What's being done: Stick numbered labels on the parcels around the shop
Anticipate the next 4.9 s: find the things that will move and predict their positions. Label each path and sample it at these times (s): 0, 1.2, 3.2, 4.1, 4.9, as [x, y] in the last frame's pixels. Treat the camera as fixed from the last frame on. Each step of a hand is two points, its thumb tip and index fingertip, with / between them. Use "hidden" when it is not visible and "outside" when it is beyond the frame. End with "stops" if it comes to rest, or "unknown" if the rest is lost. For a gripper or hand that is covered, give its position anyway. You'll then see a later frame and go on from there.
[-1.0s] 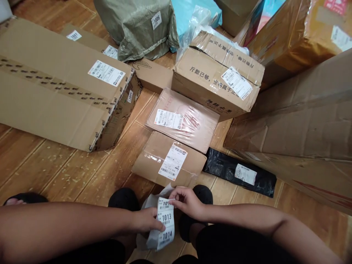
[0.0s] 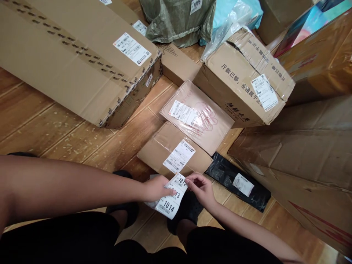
strip of numbered labels: [172, 198] [179, 196] hidden hidden hidden
number label 1012: [180, 182] [203, 178] hidden hidden hidden
left hand: [179, 195]/[175, 197] [176, 208]/[167, 206] unknown
right hand: [186, 182]/[186, 182] [212, 176]/[211, 176] unknown

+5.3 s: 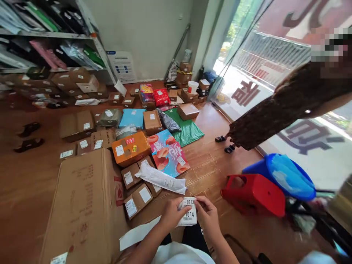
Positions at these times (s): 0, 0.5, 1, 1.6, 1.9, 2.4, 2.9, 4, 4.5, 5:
strip of numbered labels: [188, 212] [180, 160] [174, 156] [174, 158] [174, 158] [174, 158] [174, 157] [174, 158] [180, 158] [183, 166]
number label 1013: [189, 202] [177, 157] [174, 142] [176, 141] [177, 140] [184, 143] [181, 141] hidden hidden hidden
number label 1015: hidden hidden [174, 157] [174, 156] [174, 156] [174, 156] [174, 156] [174, 156] [180, 158] [182, 165]
number label 1016: hidden hidden hidden [174, 158] [174, 158] [174, 158] [174, 158] [175, 158] [180, 159] [183, 167]
number label 1017: hidden hidden hidden [174, 160] [174, 160] [175, 160] hidden [175, 160] [179, 164] [184, 168]
right hand: [195, 203]/[194, 200] [179, 153]/[179, 154] [175, 141]/[175, 142] [178, 140]/[177, 140] [179, 139]/[178, 139] [184, 142]/[184, 143] [181, 139]/[181, 141] [180, 147]/[182, 147] [181, 156]/[180, 155] [182, 161]/[182, 162]

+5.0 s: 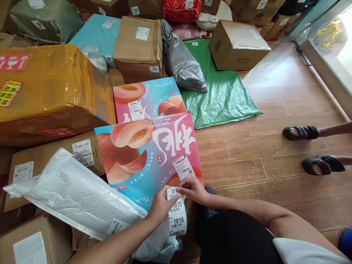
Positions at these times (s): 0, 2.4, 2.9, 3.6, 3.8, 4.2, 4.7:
strip of numbered labels: [177, 212] [48, 249] [26, 254] [39, 204] [54, 201] [63, 194] [57, 197]
number label 1015: [176, 205] [33, 223] [13, 227] [20, 173] [35, 149] [84, 107] [76, 103]
number label 1016: [178, 221] [46, 241] [24, 250] [33, 189] [48, 178] [64, 174] [59, 179]
number label 1017: [178, 232] [52, 256] outside [41, 205] [54, 193] [65, 190] [59, 196]
number label 1018: hidden hidden outside [44, 222] [57, 208] [62, 206] [55, 213]
number label 1019: hidden hidden hidden [44, 234] [58, 220] [58, 218] hidden
left hand: [178, 194]/[175, 194] [18, 238]/[51, 232] outside/[37, 218] [14, 181]/[39, 179] [35, 174]/[47, 177] [55, 170]/[66, 169] [52, 173]/[62, 174]

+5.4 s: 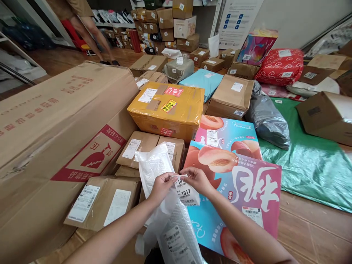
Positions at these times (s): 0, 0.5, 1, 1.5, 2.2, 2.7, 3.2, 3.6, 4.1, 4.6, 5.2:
strip of numbered labels: [186, 192] [179, 193] [187, 212] [155, 223] [162, 218] [162, 227] [147, 240] outside outside outside [118, 260]
number label 1016: [181, 182] [178, 177] [193, 164] [182, 173] [170, 183] hidden hidden hidden hidden hidden hidden
number label 1017: [185, 194] [180, 190] hidden hidden hidden hidden [150, 242] outside [126, 261] [129, 249] [126, 237]
number label 1018: [185, 199] [181, 204] hidden hidden hidden hidden hidden hidden outside outside [118, 261]
left hand: [177, 177]/[178, 177] [175, 171]/[170, 180] [181, 207]/[183, 192] [161, 208]/[162, 204] [167, 198]/[169, 192] [170, 203]/[170, 196] [151, 223]/[164, 215] [134, 262]/[127, 259] [121, 261]/[124, 259] [124, 247]/[125, 257] [121, 240]/[111, 256]
right hand: [181, 177]/[181, 175] [183, 174]/[182, 173] [198, 165]/[198, 164] [174, 181]/[171, 182] [176, 181]/[176, 181] [171, 182]/[170, 181] [168, 176]/[168, 174] outside/[135, 247] [132, 260]/[133, 259] [127, 251]/[133, 243] [125, 238]/[128, 235]

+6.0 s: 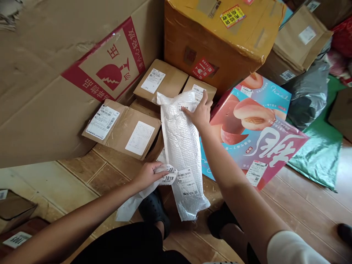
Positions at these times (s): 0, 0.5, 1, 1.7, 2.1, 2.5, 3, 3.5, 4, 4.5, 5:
strip of numbered labels: [166, 176] [164, 176] [166, 178] [158, 183] [147, 194] [142, 199] [151, 189] [155, 164] [150, 165] [146, 164] [153, 170]
long white bubble mailer: [183, 153] [199, 142] [196, 151] stops
number label 1017: [186, 108] [213, 99] [207, 100] stops
number label 1018: [171, 169] [168, 170] [168, 170] [160, 174] [152, 184] [165, 174] hidden hidden hidden hidden hidden
number label 1019: [168, 179] [166, 179] [167, 181] [159, 186] [148, 197] [144, 199] [155, 183] [156, 155] [152, 152] [148, 146] [154, 108]
left hand: [168, 172]/[167, 171] [166, 173]/[166, 173] [163, 171]/[166, 171] [160, 175]/[160, 175] [152, 184]/[145, 184] [149, 192]/[142, 190] [152, 185]/[149, 185] [148, 155]/[150, 156] [147, 150]/[149, 157] [148, 154]/[147, 147] [151, 167]/[148, 168]
right hand: [183, 107]/[197, 96] [207, 99]/[218, 98] [167, 174]/[168, 170] [162, 177]/[163, 173] [158, 178]/[158, 178] [163, 171]/[165, 172] [161, 176]/[154, 174] [157, 157]/[159, 153] [156, 149]/[158, 149] [154, 141]/[154, 140] [159, 108]/[159, 108]

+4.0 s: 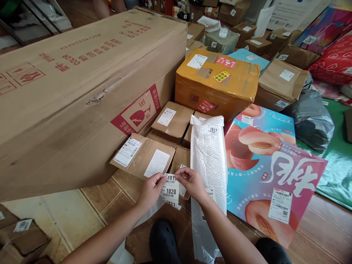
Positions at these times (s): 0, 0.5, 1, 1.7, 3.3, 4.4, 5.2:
strip of numbered labels: [170, 191] [167, 190] [171, 197] [167, 200] [165, 205] [165, 207] [166, 197]
number label 1019: [172, 179] [168, 174] [169, 140] [165, 131] [164, 132] [162, 134] [154, 144]
left hand: [168, 177]/[168, 183] [169, 181]/[167, 174] [170, 194]/[166, 195] [167, 197]/[165, 197] [165, 199]/[165, 200] [166, 203]/[162, 202] [164, 191]/[166, 186]
right hand: [175, 176]/[176, 176] [173, 168]/[173, 167] [174, 140]/[173, 140] [170, 137]/[170, 139] [167, 141]/[168, 140] [168, 145]/[163, 146] [166, 191]/[168, 185]

